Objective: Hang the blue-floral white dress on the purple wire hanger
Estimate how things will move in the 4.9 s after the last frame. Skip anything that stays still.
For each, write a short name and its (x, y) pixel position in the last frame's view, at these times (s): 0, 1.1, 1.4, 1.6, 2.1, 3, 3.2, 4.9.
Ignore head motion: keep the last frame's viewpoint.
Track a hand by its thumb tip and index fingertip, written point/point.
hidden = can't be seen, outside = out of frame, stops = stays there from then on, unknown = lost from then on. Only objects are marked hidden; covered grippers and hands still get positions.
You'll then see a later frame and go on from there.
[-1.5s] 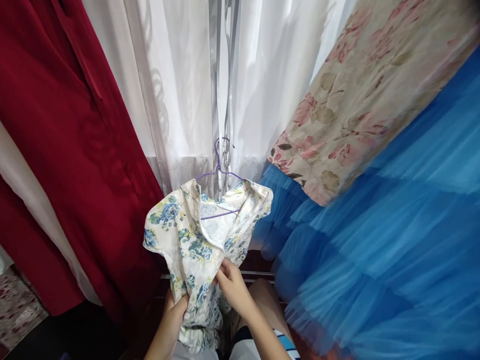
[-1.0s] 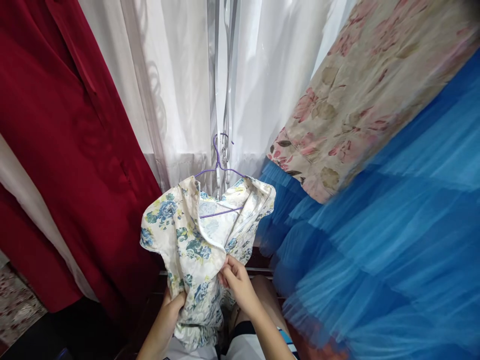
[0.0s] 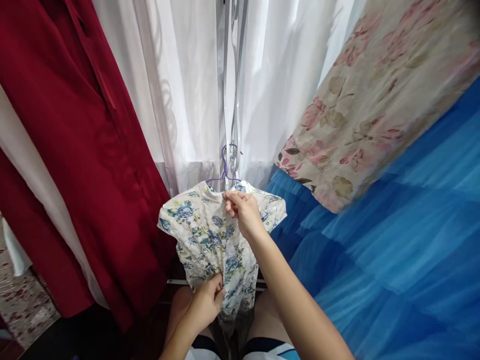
blue-floral white dress: (220, 245) (235, 256) (242, 276) (255, 309) (275, 281) (227, 237) (229, 238) (228, 246)
left hand: (223, 290)/(227, 289) (189, 220)/(190, 226) (229, 251)/(234, 262) (268, 281)/(274, 288) (236, 295)/(237, 283) (171, 189)/(175, 192) (186, 178)/(188, 173) unknown
right hand: (227, 192)/(226, 198) (233, 257)/(236, 263) (247, 297)/(243, 281) (241, 301)/(238, 288) (292, 231)/(296, 231) (254, 193)/(252, 191) (251, 193)/(248, 194) (288, 224)/(291, 190)

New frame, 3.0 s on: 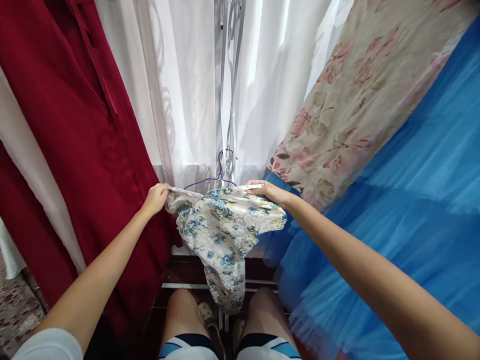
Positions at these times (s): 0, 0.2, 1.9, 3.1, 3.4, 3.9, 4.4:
blue-floral white dress: (223, 235) (226, 236) (225, 242) (222, 246) (222, 246) (237, 246) (232, 241)
purple wire hanger: (219, 183) (219, 183) hidden (237, 190) (239, 192) (242, 185) (242, 185)
left hand: (170, 191)/(174, 194) (184, 180)/(186, 175) unknown
right hand: (248, 193)/(246, 192) (245, 194)/(243, 194) (278, 221)/(280, 190) (228, 261)/(231, 274) (230, 265)/(233, 268) (231, 277)/(237, 288) (241, 199)/(246, 211)

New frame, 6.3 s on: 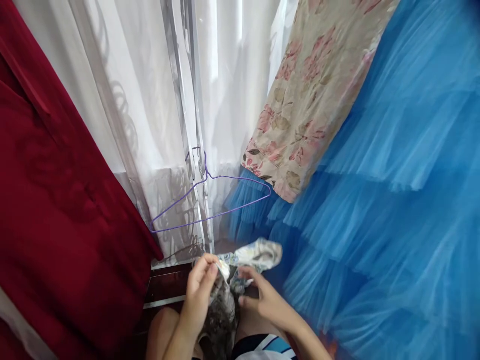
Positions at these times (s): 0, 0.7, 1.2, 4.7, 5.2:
blue-floral white dress: (229, 285) (247, 328) (222, 295) hidden (200, 272)
left hand: (217, 265)/(221, 269) (214, 341)/(212, 325) unknown
right hand: (243, 300)/(240, 276) (278, 351)/(285, 329) (255, 257)/(252, 248) unknown

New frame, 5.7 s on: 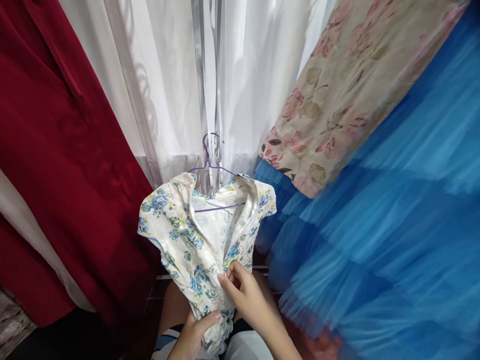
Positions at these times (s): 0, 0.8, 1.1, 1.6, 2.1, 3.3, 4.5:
blue-floral white dress: (206, 255) (208, 243) (207, 241) (209, 236) (211, 236) (225, 291) (214, 231)
left hand: (212, 295)/(210, 285) (220, 281)/(221, 277) (221, 287)/(223, 290) (219, 280)/(220, 285) (205, 187)/(209, 185) (233, 254)/(237, 249) (166, 199)/(170, 196)
right hand: (223, 276)/(229, 284) (220, 277)/(226, 295) (219, 261)/(217, 275) (216, 183)/(208, 190) (210, 190)/(209, 202) (224, 282)/(220, 278) (233, 186)/(227, 177)

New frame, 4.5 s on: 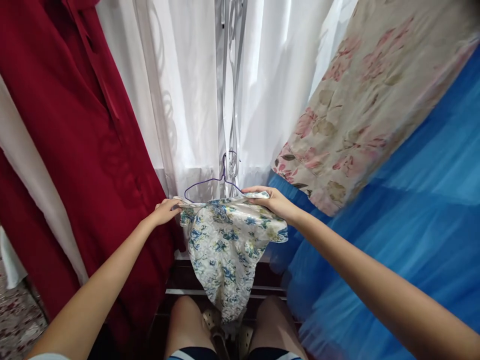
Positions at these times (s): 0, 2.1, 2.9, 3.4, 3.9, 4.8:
blue-floral white dress: (229, 245) (159, 291) (223, 250) (229, 260) (231, 259) (242, 260)
purple wire hanger: (223, 188) hidden (241, 183) (245, 196) stops
right hand: (250, 201)/(243, 192) (238, 272)/(239, 215) (269, 214)/(269, 181) (264, 277)/(265, 259) (251, 277)/(253, 295) (246, 208)/(246, 217)

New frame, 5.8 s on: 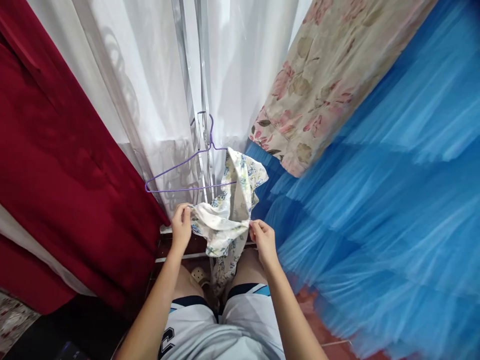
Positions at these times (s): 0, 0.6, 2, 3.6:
blue-floral white dress: (229, 220) (238, 232) (204, 229) (200, 228)
left hand: (189, 210)/(194, 210) (253, 206)/(257, 211) (156, 187)/(161, 186) (170, 173)/(174, 174)
right hand: (250, 222)/(249, 232) (245, 241)/(236, 246) (234, 215)/(234, 219) (235, 199)/(226, 198)

